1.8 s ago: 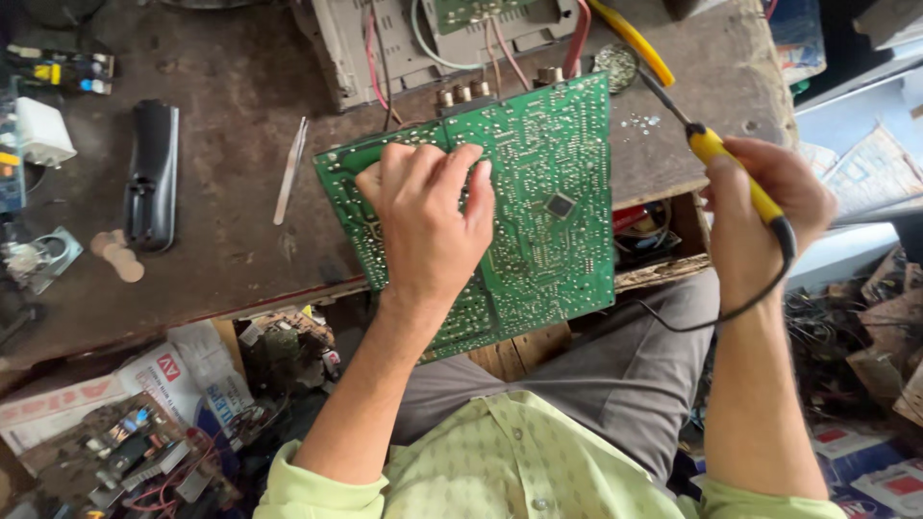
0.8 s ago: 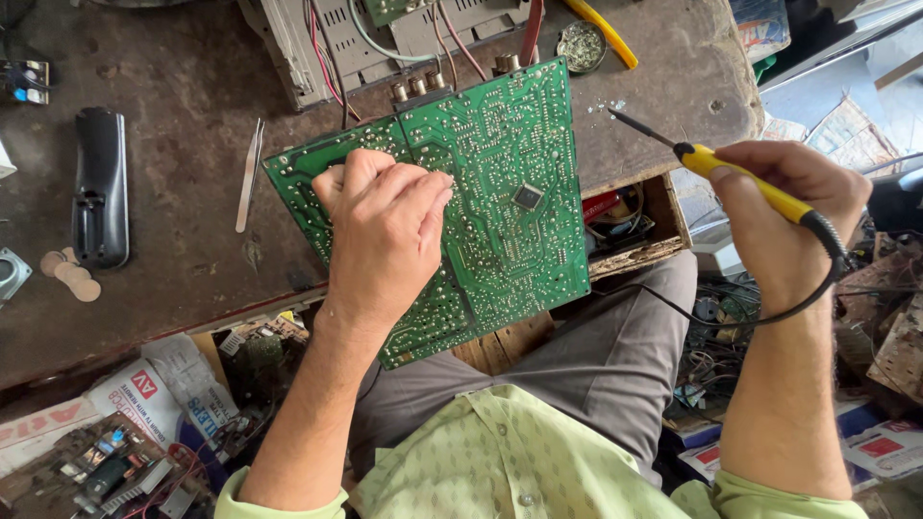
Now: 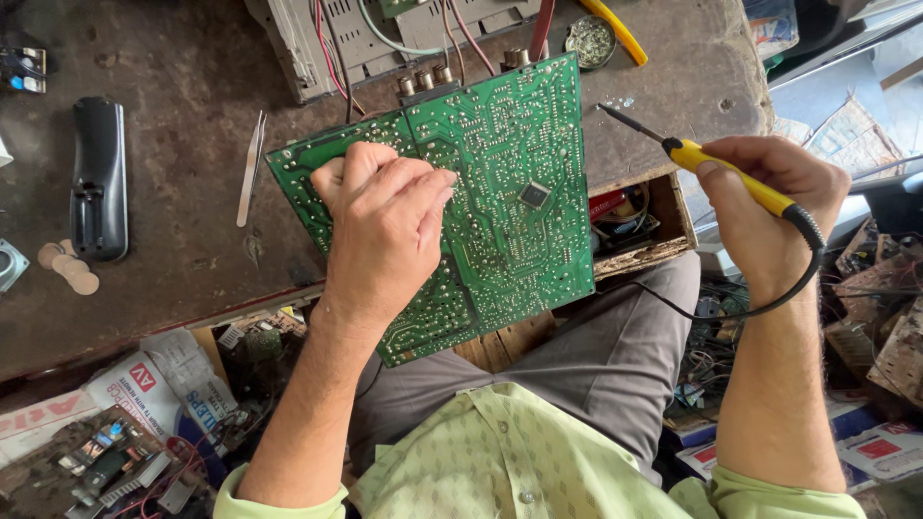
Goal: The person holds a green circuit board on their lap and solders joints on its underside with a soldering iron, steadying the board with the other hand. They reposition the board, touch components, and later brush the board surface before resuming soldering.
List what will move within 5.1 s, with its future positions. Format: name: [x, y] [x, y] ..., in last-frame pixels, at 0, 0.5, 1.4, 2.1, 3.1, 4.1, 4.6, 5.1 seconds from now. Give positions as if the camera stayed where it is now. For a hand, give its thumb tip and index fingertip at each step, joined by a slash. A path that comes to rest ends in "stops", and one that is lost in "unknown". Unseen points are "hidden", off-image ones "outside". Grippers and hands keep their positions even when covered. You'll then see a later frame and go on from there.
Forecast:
yellow-handled soldering iron: [692, 157] [726, 188] [724, 236] [628, 292] [544, 292] [541, 285] [547, 279] [550, 278]
left hand: [450, 196]/[451, 179] [440, 200]/[429, 183] [423, 180]/[419, 173] [416, 175]/[411, 168] [434, 166]/[430, 162] [443, 161]/[445, 152] [430, 162]/[436, 156] [432, 165]/[436, 158]
right hand: [714, 170]/[713, 156] [748, 203]/[749, 187] [754, 267]/[749, 248] [652, 308]/[656, 292] [556, 308]/[551, 300] [552, 302]/[544, 294] [558, 294]/[556, 280] [559, 296]/[559, 282]

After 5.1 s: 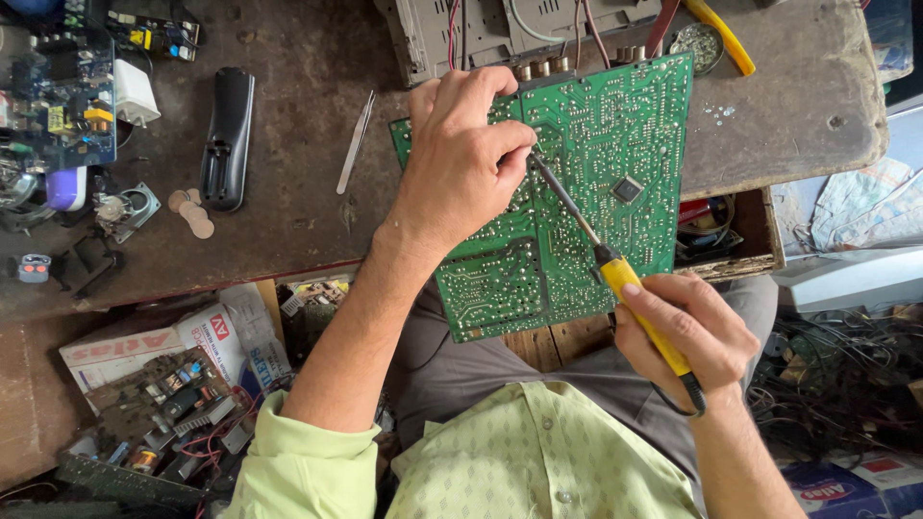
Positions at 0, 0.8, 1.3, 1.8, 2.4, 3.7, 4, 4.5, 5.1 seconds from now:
yellow-handled soldering iron: [620, 277] [636, 280] [780, 295] [849, 299] [870, 292] [800, 226] [806, 234] [919, 207] outside
left hand: [516, 152]/[522, 146] [521, 148]/[524, 144] [523, 135]/[526, 132] [526, 115]/[532, 103] [500, 137]/[535, 110] [482, 158]/[538, 137] [424, 187]/[413, 175] [251, 200]/[282, 226] [286, 179]/[305, 214]
right hand: [626, 297]/[631, 281] [644, 301]/[654, 283] [777, 322]/[799, 308] [835, 339]/[864, 326] [846, 329]/[884, 318] [818, 250]/[827, 237] [830, 258]/[835, 251] outside/[886, 274] outside/[904, 227]

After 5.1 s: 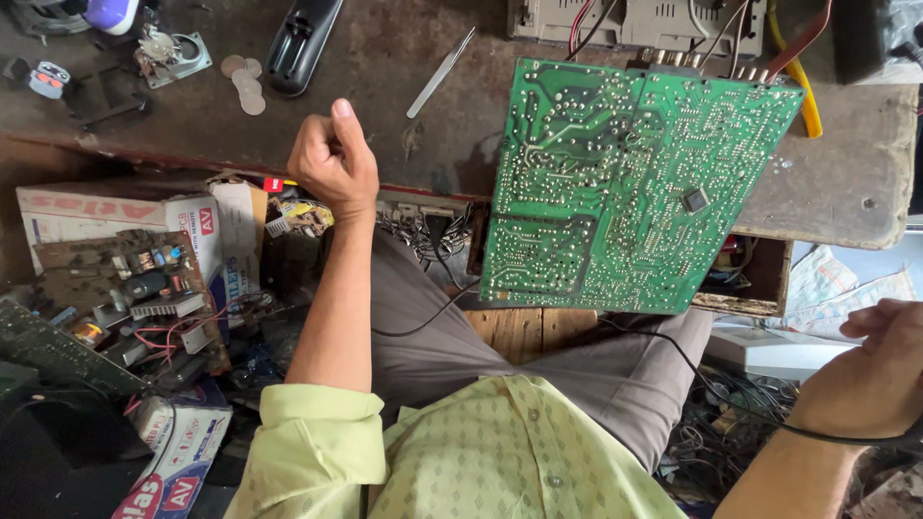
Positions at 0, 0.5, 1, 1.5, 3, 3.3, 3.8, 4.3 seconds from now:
green circuit board: [620, 187] [620, 187] [620, 187] [620, 187] [633, 198] [652, 206] [669, 210] [675, 213]
yellow-handled soldering iron: [917, 309] outside [875, 247] [787, 194] [754, 237] [784, 245] [845, 292] [861, 315]
left hand: [339, 93]/[342, 136] [343, 82]/[345, 129] [296, 80]/[306, 126] [283, 98]/[285, 148] [502, 200]/[505, 179] [518, 209]/[518, 188] [527, 210]/[527, 189] [531, 217]/[532, 194]
right hand: [912, 331]/[873, 319] [906, 321]/[901, 290] [866, 310]/[905, 256] [789, 218]/[806, 190] [735, 256]/[734, 242] [762, 264]/[761, 251] [809, 306]/[815, 293] [823, 327]/[827, 313]

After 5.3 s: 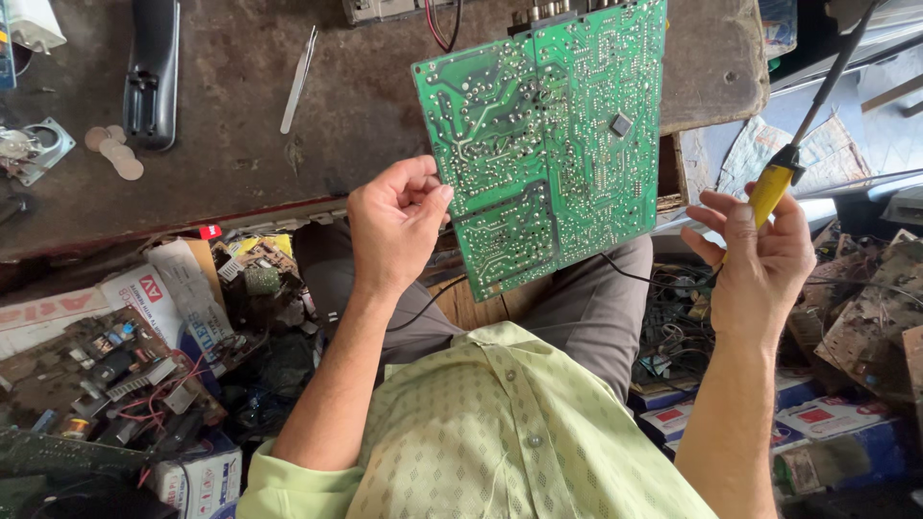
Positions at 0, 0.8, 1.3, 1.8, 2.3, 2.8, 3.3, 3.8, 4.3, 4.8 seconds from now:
green circuit board: [549, 148] [492, 150] [492, 150] [477, 154] [413, 152] [506, 147] stops
yellow-handled soldering iron: [774, 180] [686, 85] [709, 66] [720, 205] [718, 220] [613, 229] [560, 226] [549, 220] stops
left hand: [446, 186]/[440, 162] [390, 177]/[386, 165] [387, 182]/[384, 168] [370, 184]/[357, 152] [319, 184]/[292, 150] [399, 184]/[375, 124] [398, 195]/[366, 127] [399, 195]/[365, 127] [401, 194]/[368, 124] [417, 189]/[370, 113]
right hand: [742, 202]/[745, 187] [691, 106]/[701, 70] [713, 92]/[726, 53] [710, 227]/[732, 201] [705, 243]/[742, 219] [616, 247]/[634, 219] [572, 247]/[579, 218] [561, 240]/[565, 212] [559, 238]/[563, 210] [560, 244]/[558, 216]

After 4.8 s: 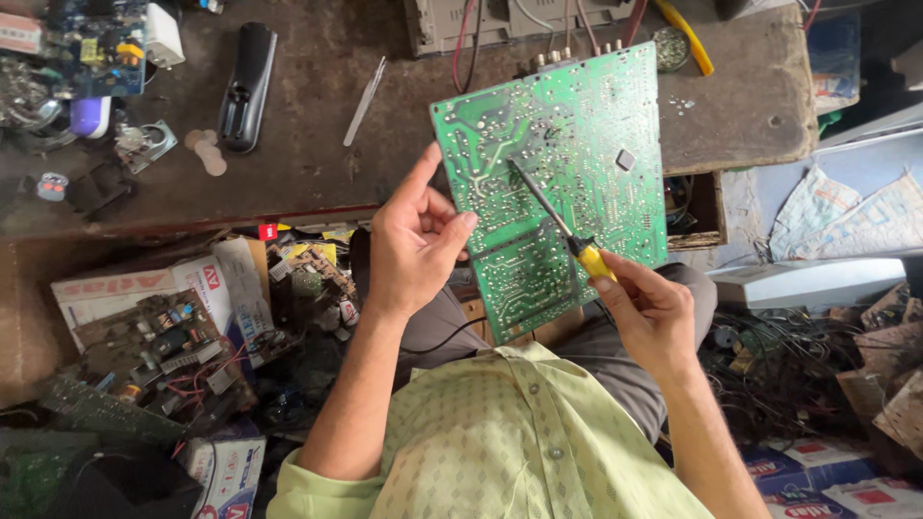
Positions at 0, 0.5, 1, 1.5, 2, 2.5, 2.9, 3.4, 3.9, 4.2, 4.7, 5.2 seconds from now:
green circuit board: [557, 187] [552, 190] [531, 195] [527, 195] [529, 195] [529, 194] [528, 193] [529, 194] [528, 192] stops
yellow-handled soldering iron: [591, 259] [592, 264] [575, 265] [567, 271] [571, 266] [568, 266] [569, 263] [569, 268] [724, 222] [735, 217] [610, 270] [589, 290]
left hand: [472, 215]/[438, 143] [469, 218]/[440, 142] [446, 219]/[423, 136] [437, 223]/[412, 144] [437, 220]/[411, 142] [438, 220]/[412, 143] [438, 219]/[412, 142] [441, 220]/[416, 141] [436, 219]/[411, 141] [431, 219]/[407, 141] [425, 210]/[406, 132] [417, 201]/[400, 132]
right hand: [604, 283]/[604, 256] [603, 287]/[604, 260] [588, 289]/[589, 260] [581, 294]/[577, 265] [582, 291]/[586, 262] [578, 289]/[583, 261] [577, 286]/[581, 261] [580, 291]/[582, 263] [722, 238]/[736, 217] [741, 236]/[753, 214] [623, 292]/[630, 264] [604, 312]/[604, 282]

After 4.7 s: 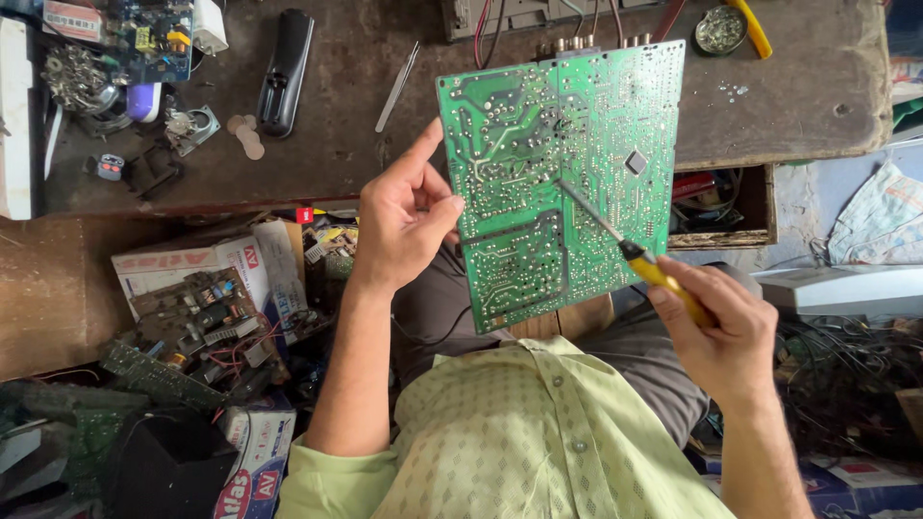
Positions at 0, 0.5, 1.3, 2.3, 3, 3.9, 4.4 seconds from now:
yellow-handled soldering iron: [646, 268] [622, 287] [637, 254] [629, 251] [631, 251] [649, 241] [643, 252]
right hand: [659, 291]/[668, 262] [637, 311]/[638, 279] [648, 276]/[655, 247] [636, 277]/[644, 248] [644, 273]/[642, 245] [658, 270]/[660, 239] [654, 272]/[666, 242]

